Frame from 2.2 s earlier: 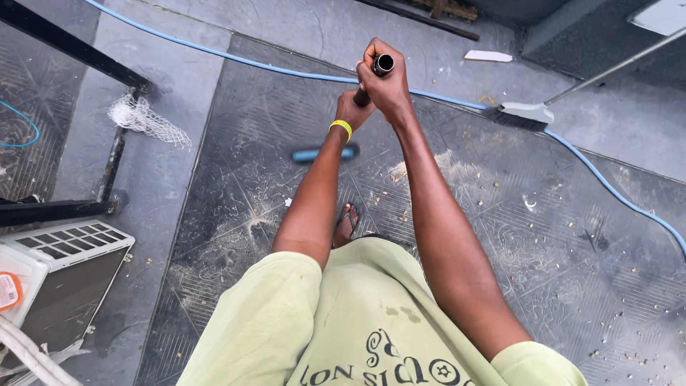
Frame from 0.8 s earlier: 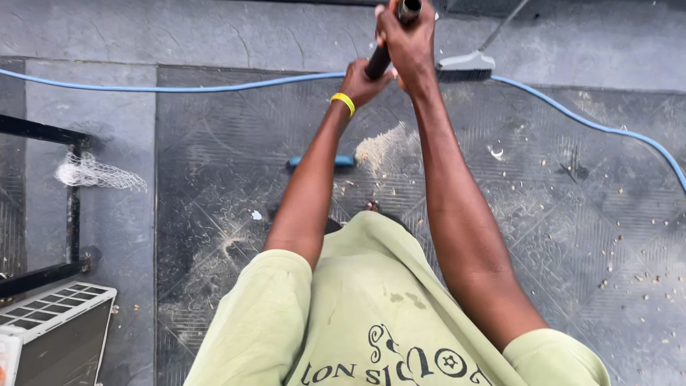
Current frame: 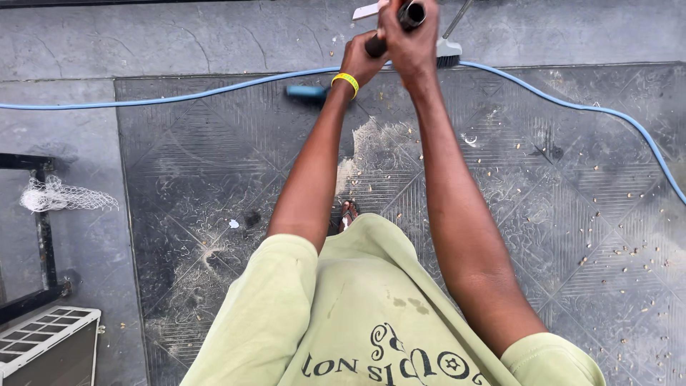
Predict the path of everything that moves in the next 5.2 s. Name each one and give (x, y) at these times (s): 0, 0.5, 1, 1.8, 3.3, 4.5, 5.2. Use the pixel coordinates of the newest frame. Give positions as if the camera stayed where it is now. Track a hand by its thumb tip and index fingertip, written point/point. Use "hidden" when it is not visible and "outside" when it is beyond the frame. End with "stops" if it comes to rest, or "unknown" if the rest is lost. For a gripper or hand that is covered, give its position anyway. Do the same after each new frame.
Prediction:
blue-headed broom with black handle: (317, 93) (335, 120) (405, 164) (456, 115) (566, 95) (590, 98) (626, 122)
left hand: (389, 52)/(380, 47) (431, 62)/(420, 60) (454, 85)/(443, 85) (525, 72)/(519, 66) (594, 87)/(586, 80) (624, 104)/(618, 96) (662, 96)/(649, 94)
right hand: (379, 8)/(387, 22) (436, 5)/(443, 19) (471, 25)/(482, 33) (595, 20)/(602, 34) (662, 56)/(674, 65) outside outside

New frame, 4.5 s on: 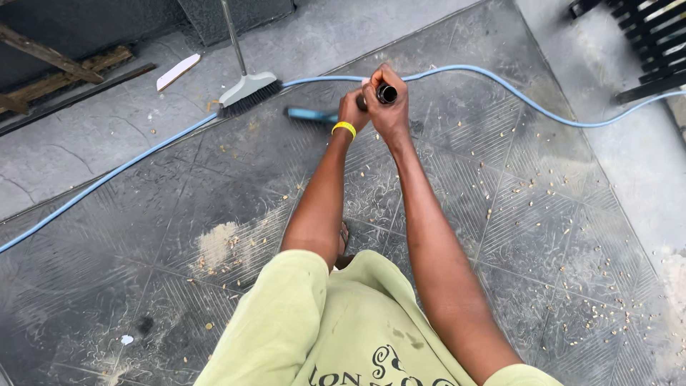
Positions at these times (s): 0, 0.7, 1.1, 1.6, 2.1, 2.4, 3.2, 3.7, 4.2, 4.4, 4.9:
blue-headed broom with black handle: (319, 116) (376, 118) (419, 89) (436, 111) (444, 112) (459, 70) (480, 118) (542, 44) (563, 45) (549, 76) (540, 52)
left hand: (379, 96)/(372, 91) (414, 73)/(405, 75) (464, 36)/(455, 32) (484, 46)/(471, 48) (499, 69)/(488, 69) (507, 56)/(498, 53) (515, 77)/(504, 78) (559, 32)/(549, 37) (598, 29)/(588, 26) (578, 49)/(569, 47) (569, 11)/(557, 15)
right hand: (367, 74)/(376, 83) (417, 42)/(429, 48) outside outside (536, 21)/(546, 27) (548, 17)/(555, 28) (558, 35)/(571, 41) (627, 6)/(636, 12) outside (639, 7)/(649, 12) outside

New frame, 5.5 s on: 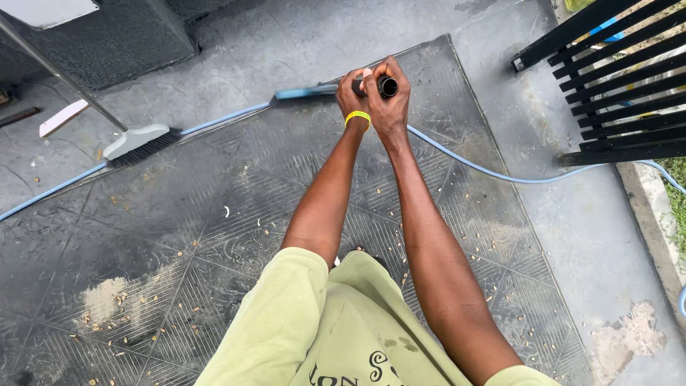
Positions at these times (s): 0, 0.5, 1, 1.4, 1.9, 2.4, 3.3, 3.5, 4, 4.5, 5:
blue-headed broom with black handle: (310, 92) (321, 153) (347, 130) (395, 118) (432, 113) (444, 132) (508, 216) (532, 197) (511, 249) (515, 236) (551, 219)
left hand: (370, 79)/(364, 74) (395, 92)/(389, 95) (414, 110)/(409, 111) (456, 123)/(448, 124) (485, 123)/(476, 121) (529, 133)/(520, 131) (552, 184)/(540, 183) (579, 176)/(568, 174) (597, 200)/(580, 195) (584, 207)/(571, 203) (585, 220)/(579, 214)
right hand: (367, 70)/(375, 83) (396, 56)/(404, 67) (421, 86)/(430, 96) (478, 110)/(483, 124) (518, 108)/(524, 124) (606, 104)/(597, 123) (619, 173)/(625, 186) (685, 172)/(682, 190) outside (659, 195)/(664, 208) (664, 226)/(669, 240)

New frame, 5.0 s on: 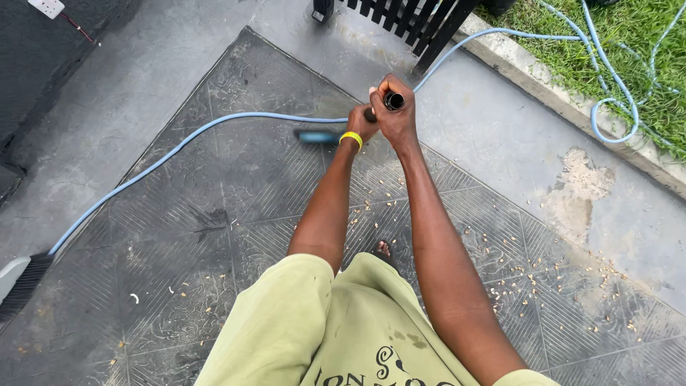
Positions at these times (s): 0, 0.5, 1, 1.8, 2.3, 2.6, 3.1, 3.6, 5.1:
blue-headed broom with black handle: (327, 137) (404, 119) (427, 119) (438, 147) (497, 103) (506, 181) (539, 136) (565, 112) (626, 143)
left hand: (384, 117)/(379, 114) (448, 106)/(444, 99) (476, 90)/(469, 88) (481, 128)/(472, 128) (539, 105)/(536, 95) (562, 133)/(546, 134) (557, 116)/(550, 120) (591, 118)/(584, 115) (643, 137)/(631, 136)
right hand: (372, 89)/(382, 99) (469, 87)/(478, 99) (512, 65)/(521, 79) (504, 97)/(514, 107) (574, 84)/(582, 99) (628, 86)/(633, 99) (620, 102)/(630, 110) (652, 96)/(660, 109) outside

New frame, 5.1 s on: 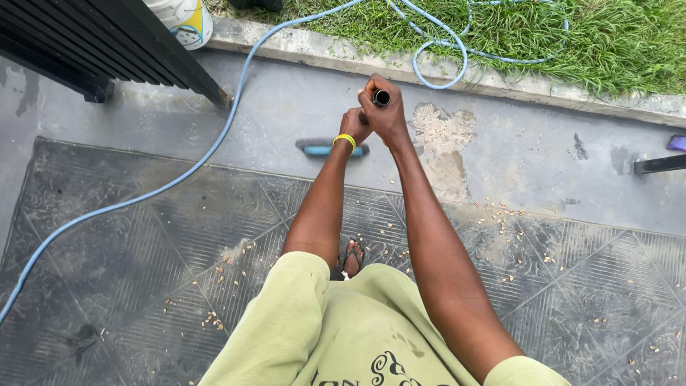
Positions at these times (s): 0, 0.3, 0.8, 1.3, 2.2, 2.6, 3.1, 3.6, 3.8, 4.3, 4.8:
blue-headed broom with black handle: (327, 150) (337, 108) (347, 140) (348, 171) (335, 116) (332, 203) (349, 182) (424, 148) (439, 209) (441, 189) (457, 163)
left hand: (374, 121)/(368, 121) (399, 86)/(394, 87) (415, 100)/(407, 103) (419, 120)/(411, 123) (403, 91)/(395, 91) (398, 119)/(385, 126) (410, 133)/(401, 135) (466, 131)/(459, 129) (486, 148)/(472, 153) (489, 154)/(480, 152) (499, 150)/(495, 148)
right hand: (358, 92)/(371, 100) (394, 60)/(402, 76) (414, 54)/(423, 64) (412, 70)/(422, 84) (398, 44)/(399, 68) (387, 58)/(388, 74) (400, 91)/(407, 108) (486, 111)/(490, 126) (519, 104)/(520, 123) (520, 121)/(523, 138) (535, 133)/(535, 151)

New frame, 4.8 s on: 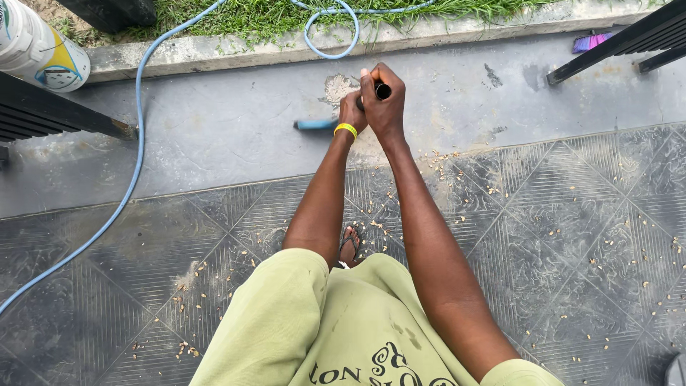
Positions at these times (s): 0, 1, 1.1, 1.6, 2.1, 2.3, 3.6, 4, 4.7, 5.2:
blue-headed broom with black handle: (326, 124) (301, 169) (300, 146) (308, 173) (380, 186) (413, 134) (479, 109) (483, 170) (563, 160) (575, 175)
left hand: (373, 100)/(371, 99) (368, 95)/(358, 98) (358, 99)/(348, 99) (384, 100)/(375, 98) (444, 123)/(429, 125) (463, 102)/(457, 99) (521, 103)/(517, 98) (560, 117)/(542, 117) (616, 108)/(598, 109) (600, 126)/(588, 125)
right hand: (364, 72)/(372, 90) (356, 39)/(362, 63) (340, 61)/(343, 80) (379, 50)/(385, 72) (467, 70)/(471, 91) (499, 66)/(499, 86) (575, 73)/(574, 94) (637, 57)/(631, 80) outside outside

